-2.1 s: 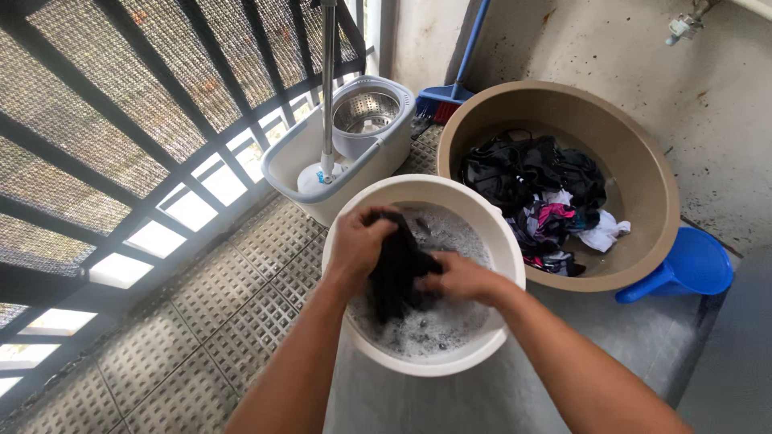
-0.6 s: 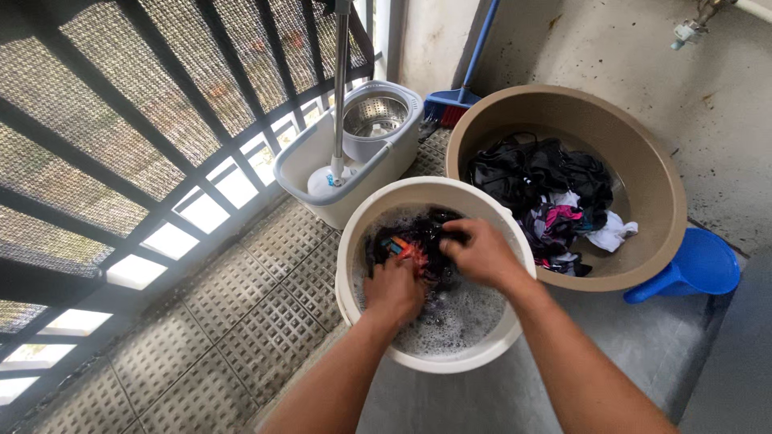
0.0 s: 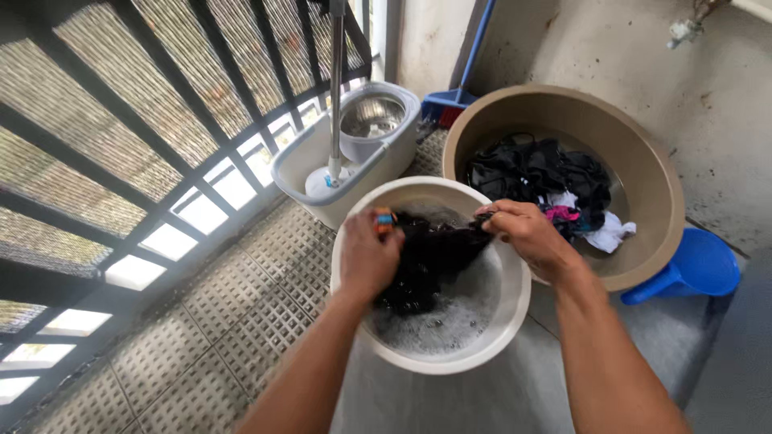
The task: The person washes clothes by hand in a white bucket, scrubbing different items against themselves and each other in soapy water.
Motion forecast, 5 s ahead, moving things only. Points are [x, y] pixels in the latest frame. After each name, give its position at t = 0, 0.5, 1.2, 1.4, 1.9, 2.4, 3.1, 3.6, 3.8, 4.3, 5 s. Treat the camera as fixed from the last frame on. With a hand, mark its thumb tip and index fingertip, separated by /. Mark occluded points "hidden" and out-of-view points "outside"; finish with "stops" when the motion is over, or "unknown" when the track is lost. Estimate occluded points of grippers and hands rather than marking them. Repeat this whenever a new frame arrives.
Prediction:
black garment with colorful print: [428, 256] [423, 266] [423, 273] [413, 261] [421, 299] [424, 285] [418, 308] [437, 274] [427, 275] [429, 265] [422, 277]
left hand: [397, 230]/[374, 209] [406, 256]/[393, 249] [399, 250]/[396, 249] [401, 265]/[383, 250] [385, 230]/[411, 239] [400, 246]/[405, 251] [389, 236]/[413, 237] [435, 232]/[417, 211] [412, 243]/[398, 216] [397, 245]/[386, 245] [403, 242]/[386, 231]
right hand: [484, 225]/[472, 226] [434, 259]/[441, 242] [428, 245]/[440, 222] [427, 286]/[426, 253] [401, 251]/[401, 241] [420, 235]/[433, 232] [387, 262]/[391, 253] [439, 205]/[431, 210] [439, 226]/[429, 210] [446, 245]/[440, 229] [433, 245]/[449, 219]

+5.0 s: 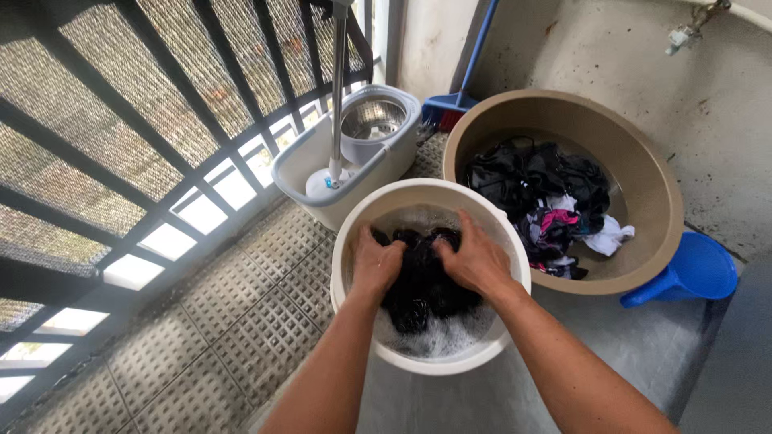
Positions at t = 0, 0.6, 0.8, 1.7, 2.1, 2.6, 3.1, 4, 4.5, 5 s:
black garment with colorful print: [422, 280] [427, 286] [422, 293] [422, 267] [407, 279] [424, 294] [420, 299] [411, 257] [423, 286] [434, 288]
left hand: [404, 244]/[387, 233] [393, 235]/[390, 234] [390, 235]/[407, 244] [398, 240]/[372, 239] [378, 238]/[409, 246] [401, 250]/[393, 261] [388, 236]/[390, 250] [404, 214]/[408, 194] [388, 226]/[398, 229] [406, 235]/[407, 240]
right hand: [434, 248]/[450, 222] [425, 239]/[424, 236] [383, 254]/[396, 244] [415, 254]/[419, 237] [377, 247]/[385, 238] [446, 269]/[454, 273] [412, 250]/[414, 249] [431, 272]/[420, 259] [419, 230]/[416, 234] [435, 229]/[443, 229]

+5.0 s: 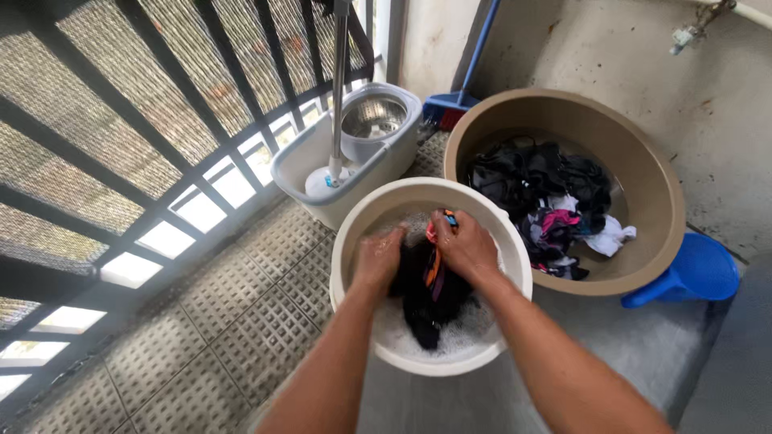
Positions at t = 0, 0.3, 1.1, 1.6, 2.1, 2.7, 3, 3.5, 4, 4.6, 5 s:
black garment with colorful print: [429, 282] [421, 290] [442, 231] [428, 272] [432, 243] [426, 224] [479, 174] [439, 215] [437, 224] [422, 251] [413, 247]
left hand: [402, 229]/[403, 234] [410, 271]/[396, 253] [413, 191]/[416, 184] [406, 273]/[397, 259] [422, 204]/[421, 204] [444, 284]/[386, 207] [433, 246]/[412, 216] [433, 207]/[421, 169] [411, 217]/[400, 180] [371, 220]/[423, 224] [372, 227]/[401, 218]
right hand: [431, 223]/[439, 224] [425, 271]/[424, 252] [504, 137]/[489, 145] [423, 260]/[417, 251] [436, 229]/[433, 200] [433, 164]/[433, 156] [527, 95]/[523, 100] [456, 273]/[473, 205] [470, 242]/[465, 196] [450, 270]/[432, 221] [451, 276]/[438, 216]

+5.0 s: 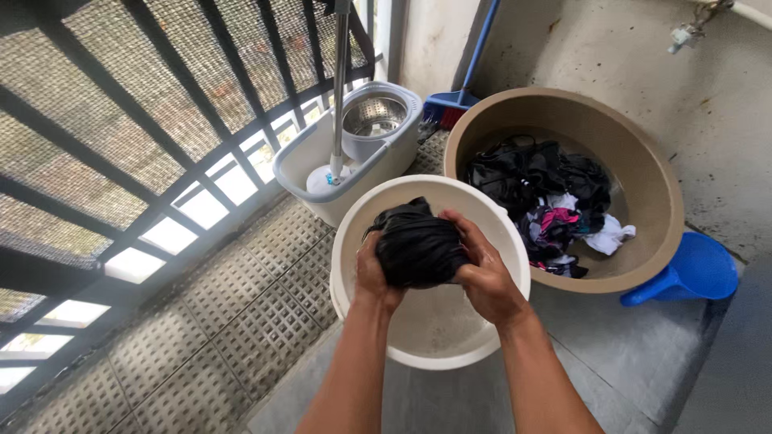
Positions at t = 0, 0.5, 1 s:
black garment with colorful print: [417, 245] [423, 252] [422, 262]
left hand: [377, 225]/[405, 217] [404, 226]/[412, 227] [396, 232]/[399, 241]
right hand: [454, 273]/[442, 214] [447, 224]/[434, 226] [427, 231]/[427, 238]

